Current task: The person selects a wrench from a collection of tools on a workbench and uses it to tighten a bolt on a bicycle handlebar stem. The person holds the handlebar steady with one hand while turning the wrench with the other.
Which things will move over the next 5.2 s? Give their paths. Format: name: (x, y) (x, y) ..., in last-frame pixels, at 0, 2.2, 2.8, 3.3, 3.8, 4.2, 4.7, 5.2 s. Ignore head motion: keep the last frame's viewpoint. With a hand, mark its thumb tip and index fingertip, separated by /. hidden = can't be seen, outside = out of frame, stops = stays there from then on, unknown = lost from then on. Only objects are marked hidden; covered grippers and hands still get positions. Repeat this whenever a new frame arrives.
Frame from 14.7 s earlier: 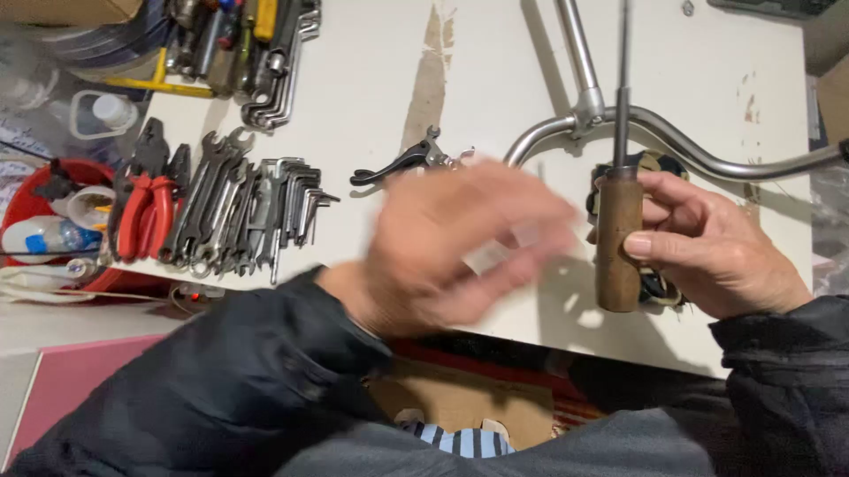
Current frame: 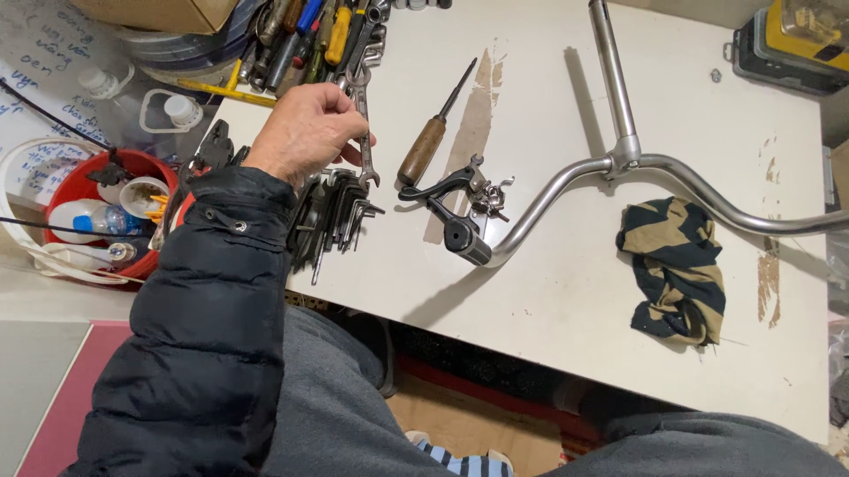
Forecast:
steel open-ended wrench: (362, 127) (375, 107) (645, 205) (719, 213) (774, 204) (719, 184) (691, 183) (702, 164)
chrome bicycle handlebar with stem: (626, 160) (626, 160) (626, 160) (626, 160) (626, 160) (632, 167) (630, 176) (628, 180)
left hand: (356, 128)/(357, 130) (377, 115)/(369, 112) (663, 218)/(647, 220) (704, 215)/(681, 212) (625, 223)/(610, 169) (624, 193)/(622, 127) (630, 195)/(646, 136) (634, 190)/(639, 139)

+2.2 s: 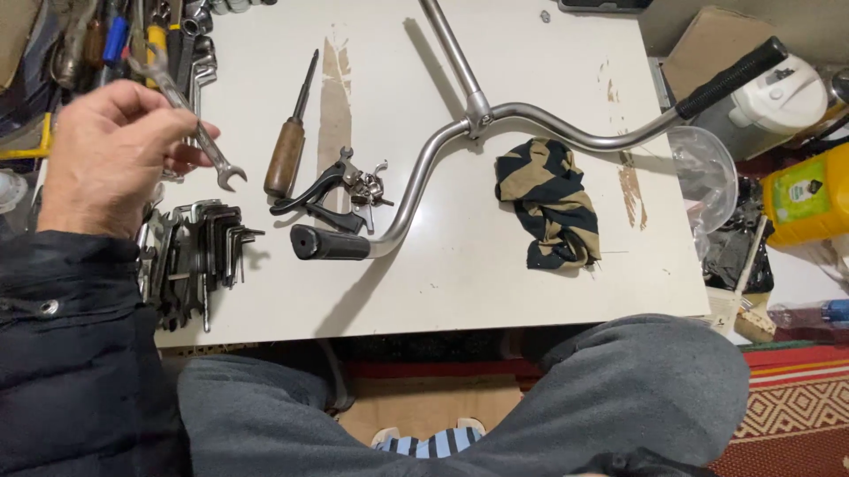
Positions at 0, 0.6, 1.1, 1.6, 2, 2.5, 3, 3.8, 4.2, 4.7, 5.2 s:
steel open-ended wrench: (186, 117) (449, 144) (534, 133) (596, 113) (560, 108) (541, 113) (533, 93) (545, 81) (557, 93) (552, 111) (544, 99)
chrome bicycle handlebar with stem: (480, 118) (480, 118) (480, 118) (480, 118) (487, 112) (489, 121) (489, 125) (489, 121) (490, 122) (491, 123) (493, 129)
left hand: (193, 125)/(179, 124) (459, 152)/(448, 157) (516, 138)/(506, 142) (494, 165)/(467, 119) (487, 138)/(465, 77) (495, 139)/(489, 80) (497, 133)/(485, 84) (499, 132)/(487, 82) (497, 132)/(486, 84) (479, 137)/(485, 84) (483, 137)/(488, 89)
right hand: outside/(370, 443) (473, 238)/(468, 181) (576, 147)/(565, 140) (633, 85)/(629, 100) (602, 84)/(595, 95) (572, 88)/(566, 94) (552, 63)/(556, 60) (547, 63)/(549, 50) (559, 53)/(559, 57) (545, 100)/(554, 83) (553, 75)/(551, 82)

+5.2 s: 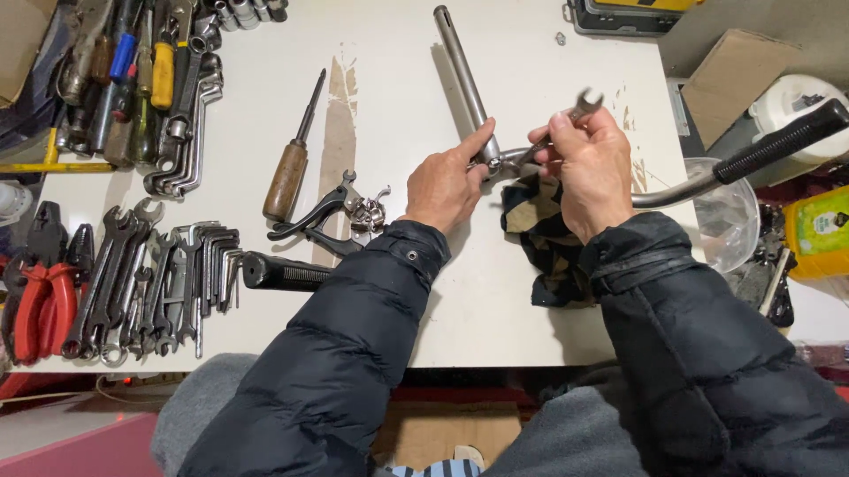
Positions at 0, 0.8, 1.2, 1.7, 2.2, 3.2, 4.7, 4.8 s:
steel open-ended wrench: (547, 136) (543, 143) (539, 129) (554, 130) (547, 144) (555, 129) (523, 130) (555, 124)
right hand: (556, 113)/(555, 119) (558, 126)/(553, 130) (529, 120)/(543, 116) (553, 117)/(559, 114) (553, 133)/(555, 133) (559, 119)/(561, 113) (507, 131)/(514, 128) (546, 114)/(552, 109)

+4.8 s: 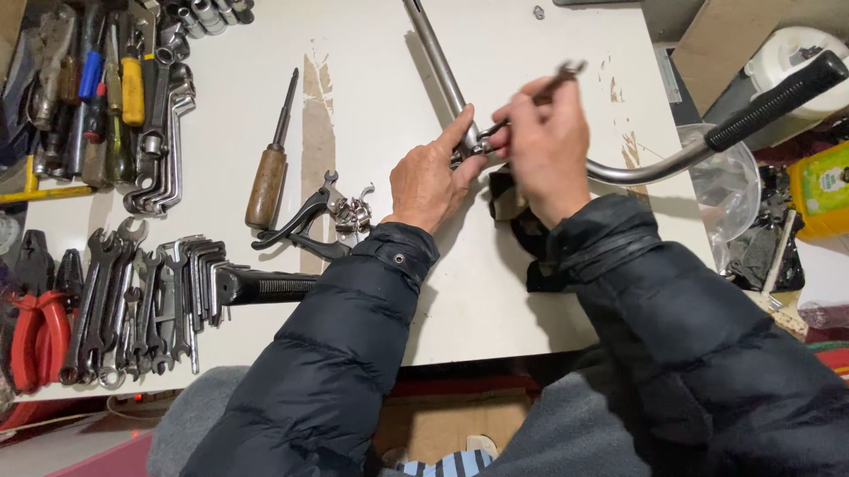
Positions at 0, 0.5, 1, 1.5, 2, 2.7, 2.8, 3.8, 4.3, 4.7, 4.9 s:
steel open-ended wrench: (528, 105) (528, 131) (473, 128) (531, 126) (525, 115) (524, 109) (530, 114) (519, 118) (527, 105) (527, 131) (524, 133)
right hand: (518, 95)/(524, 89) (529, 125)/(514, 128) (463, 137)/(468, 139) (527, 121)/(524, 122) (507, 112)/(519, 108) (503, 106)/(510, 104) (522, 106)/(528, 103) (500, 120)/(515, 109) (517, 96)/(532, 82) (527, 118)/(531, 126) (525, 124)/(522, 131)

